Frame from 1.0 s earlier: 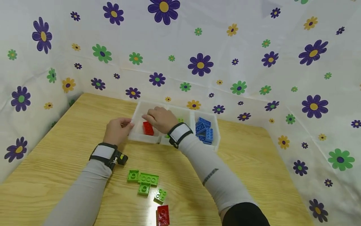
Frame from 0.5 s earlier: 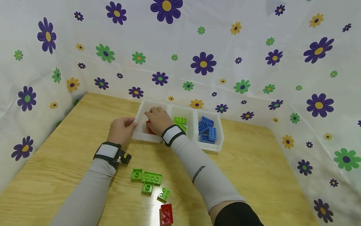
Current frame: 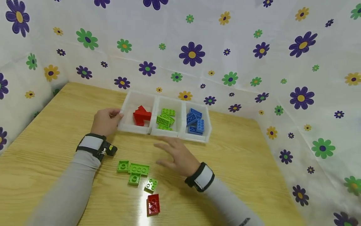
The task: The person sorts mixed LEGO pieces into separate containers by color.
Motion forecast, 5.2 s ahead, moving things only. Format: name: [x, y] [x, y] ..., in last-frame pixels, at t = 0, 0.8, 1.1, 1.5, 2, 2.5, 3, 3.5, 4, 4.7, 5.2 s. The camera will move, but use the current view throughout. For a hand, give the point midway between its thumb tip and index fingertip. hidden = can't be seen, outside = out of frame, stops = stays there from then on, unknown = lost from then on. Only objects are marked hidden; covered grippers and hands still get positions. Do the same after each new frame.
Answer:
red LEGO brick: [153, 205] [166, 201] [156, 172] [145, 141] [134, 110] stops
small square green LEGO brick: [151, 185] [151, 185] [151, 185] [151, 185] [151, 185] [151, 185] [164, 188] hidden hidden hidden hidden
right hand: [151, 151] [158, 200] [151, 149] [132, 106] [127, 108] [139, 170] [154, 181] [168, 140] [158, 111] [123, 182] [148, 183]

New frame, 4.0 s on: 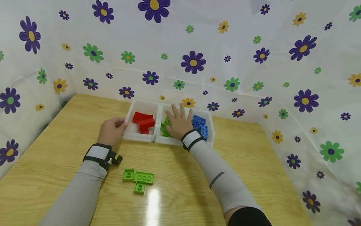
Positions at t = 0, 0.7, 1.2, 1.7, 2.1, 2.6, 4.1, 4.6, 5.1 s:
right hand: [162, 118] [128, 190] [153, 190] [163, 195] [168, 140] [164, 116] [166, 146] [162, 117] [151, 121]

